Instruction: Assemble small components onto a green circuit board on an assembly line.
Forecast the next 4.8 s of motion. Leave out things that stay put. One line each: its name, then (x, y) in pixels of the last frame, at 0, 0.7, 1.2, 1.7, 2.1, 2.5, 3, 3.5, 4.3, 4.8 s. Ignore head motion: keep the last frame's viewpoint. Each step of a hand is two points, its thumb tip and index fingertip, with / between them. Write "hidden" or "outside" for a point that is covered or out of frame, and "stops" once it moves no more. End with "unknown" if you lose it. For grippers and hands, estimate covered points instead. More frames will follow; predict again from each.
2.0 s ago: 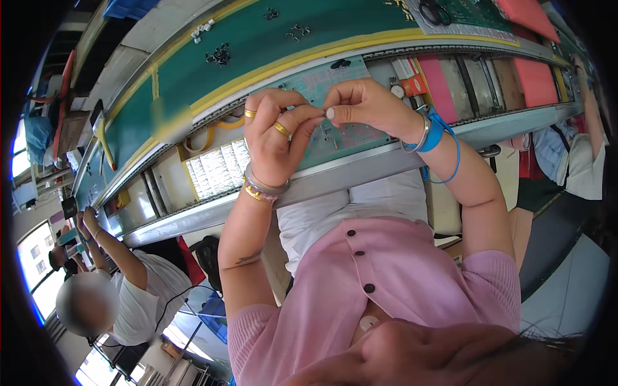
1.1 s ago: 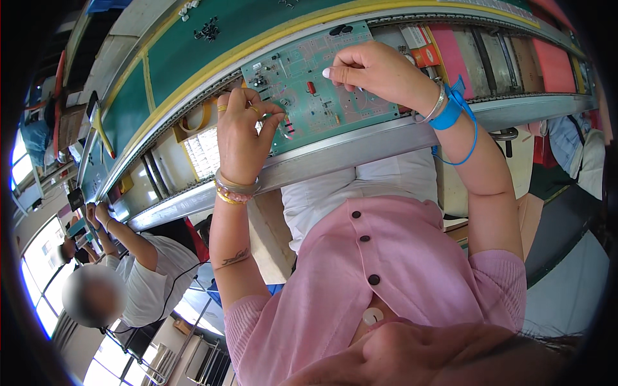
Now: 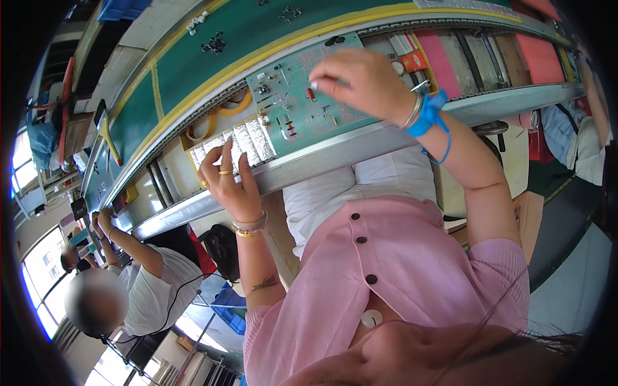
green circuit board: (311, 95) (434, 70) (524, 76) stops
left hand: (249, 157)/(237, 139) (231, 145)/(228, 138) (235, 135)/(232, 131) (230, 139)/(228, 135) (222, 142)/(218, 139) (228, 154)/(224, 148) (250, 268)/(244, 263) (295, 330)/(288, 327) (266, 258)/(264, 252) (269, 238)/(269, 232)
right hand: (318, 90)/(320, 77) (364, 137)/(361, 103) (465, 93)/(470, 78) (470, 113)/(481, 92) (501, 209)/(507, 206) (442, 193)/(448, 179) (432, 193)/(438, 176) (436, 192)/(436, 181) (443, 188)/(448, 173) (437, 239)/(445, 227)

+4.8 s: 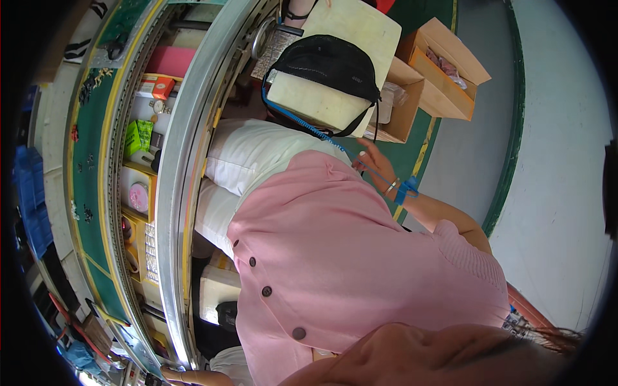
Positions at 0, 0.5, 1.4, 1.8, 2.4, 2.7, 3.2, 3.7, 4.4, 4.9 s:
left hand: (260, 281)/(256, 278) (256, 277)/(253, 273) (253, 268)/(250, 264) (248, 265)/(245, 261) (261, 265)/(258, 261) (271, 266)/(267, 262) (286, 264)/(282, 262) (264, 238)/(258, 221) (324, 283)/(321, 260) (261, 265)/(253, 250)
right hand: (361, 155)/(359, 139) (346, 146)/(341, 135) (356, 128)/(342, 135) (353, 125)/(348, 139) (319, 107)/(315, 105) (311, 141)/(309, 136) (323, 139)/(318, 135) (296, 125)/(314, 132) (268, 202)/(260, 196) (255, 181)/(235, 184)

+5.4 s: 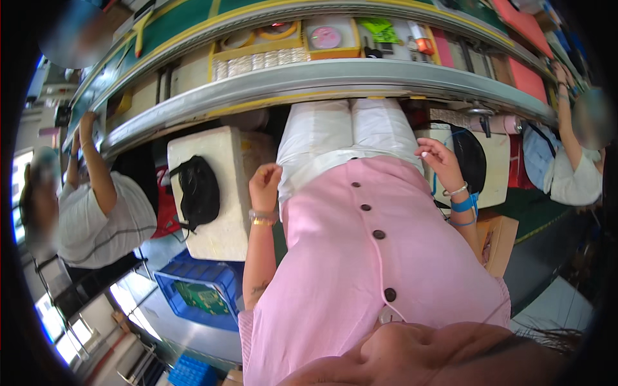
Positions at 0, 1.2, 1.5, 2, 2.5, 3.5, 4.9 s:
left hand: (280, 171)/(280, 167) (289, 218)/(289, 217) (205, 171)/(206, 167) (285, 52)/(292, 48) (374, 19)/(379, 20) (323, 28)/(349, 5) (370, 63)/(383, 41)
right hand: (424, 155)/(419, 141) (562, 70)/(562, 55) unknown

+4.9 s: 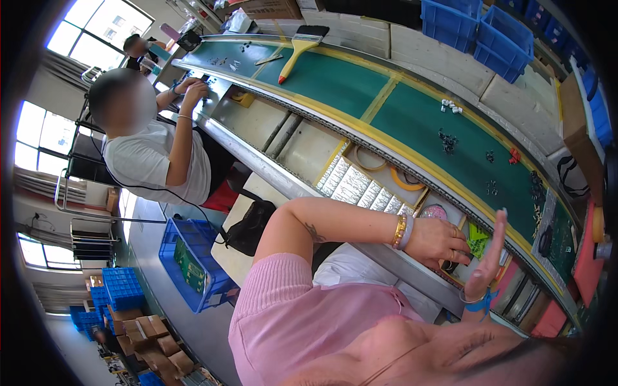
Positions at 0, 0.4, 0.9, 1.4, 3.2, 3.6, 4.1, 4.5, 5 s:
small white connector: hidden hidden hidden hidden (432, 107) (438, 173) (430, 188) (438, 192) (438, 192)
small yellow component: hidden hidden hidden hidden (534, 210) (532, 210) (512, 216) (499, 224) (474, 246)
left hand: (444, 270)/(467, 263) (429, 273)/(444, 265) (428, 269)/(441, 262) (428, 269)/(447, 262) (427, 107)/(426, 102) (432, 171)/(435, 169) (421, 187)/(426, 184) (462, 177)/(463, 172) (506, 161)/(504, 153)
right hand: (470, 274)/(497, 217) (431, 278)/(447, 220) (421, 279)/(444, 221) (428, 272)/(441, 225) (531, 220)/(533, 217) (530, 215)/(532, 212) (513, 221)/(513, 215) (497, 227)/(499, 224) (470, 251)/(474, 247)

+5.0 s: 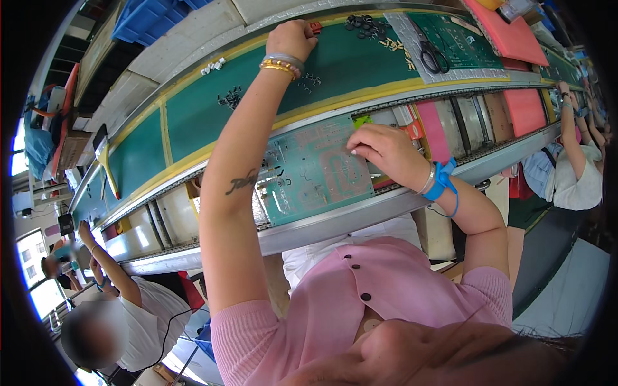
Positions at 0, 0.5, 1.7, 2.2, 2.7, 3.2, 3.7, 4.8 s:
small red component: (314, 29) (293, 136) (297, 184) (304, 175) stops
small yellow component: (350, 150) (346, 166) stops
small yellow component: hidden hidden hidden (388, 58) (377, 63) (374, 69) (345, 142) (340, 146)
small black component: hidden hidden hidden hidden hidden hidden (300, 82) (286, 208)
left hand: (316, 42)/(309, 37) (288, 144)/(289, 132) (293, 193)/(293, 181) (299, 184)/(299, 172) (303, 181)/(304, 169) (289, 85)/(287, 79) (298, 86)/(299, 82) (283, 214)/(283, 208)
right hand: (357, 152)/(355, 145) (351, 170)/(352, 163) (401, 61)/(404, 58) (390, 62)/(394, 57) (382, 65)/(385, 62) (377, 73)/(381, 69) (354, 145)/(351, 140) (356, 154)/(346, 148)

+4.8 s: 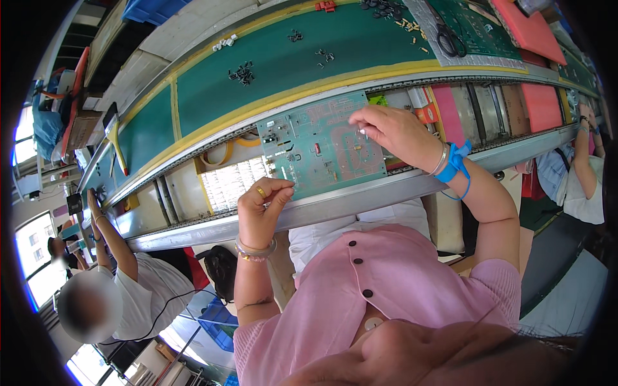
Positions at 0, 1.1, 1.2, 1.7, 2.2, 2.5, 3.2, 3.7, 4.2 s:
small yellow component: (351, 124) (354, 143) (352, 144) (346, 130) (343, 137) (340, 138) (340, 136) (348, 126) (347, 124)
small black component: (293, 185) (302, 193) (303, 192) (322, 179) (319, 175) (316, 174) (319, 171) (324, 166) (324, 166)
left hand: (290, 191)/(290, 185) (298, 200)/(299, 192) (299, 199)/(299, 192) (319, 188)/(318, 181) (316, 182)/(314, 177) (314, 181)/(314, 177) (316, 176)/(311, 169) (282, 52)/(279, 45) (283, 61)/(281, 58)
right hand: (368, 133)/(358, 127) (363, 146)/(362, 141) (362, 147)/(360, 142) (359, 138)/(350, 130) (353, 147)/(348, 138) (352, 149)/(346, 138) (351, 147)/(345, 138) (359, 132)/(355, 127) (359, 131)/(355, 124)

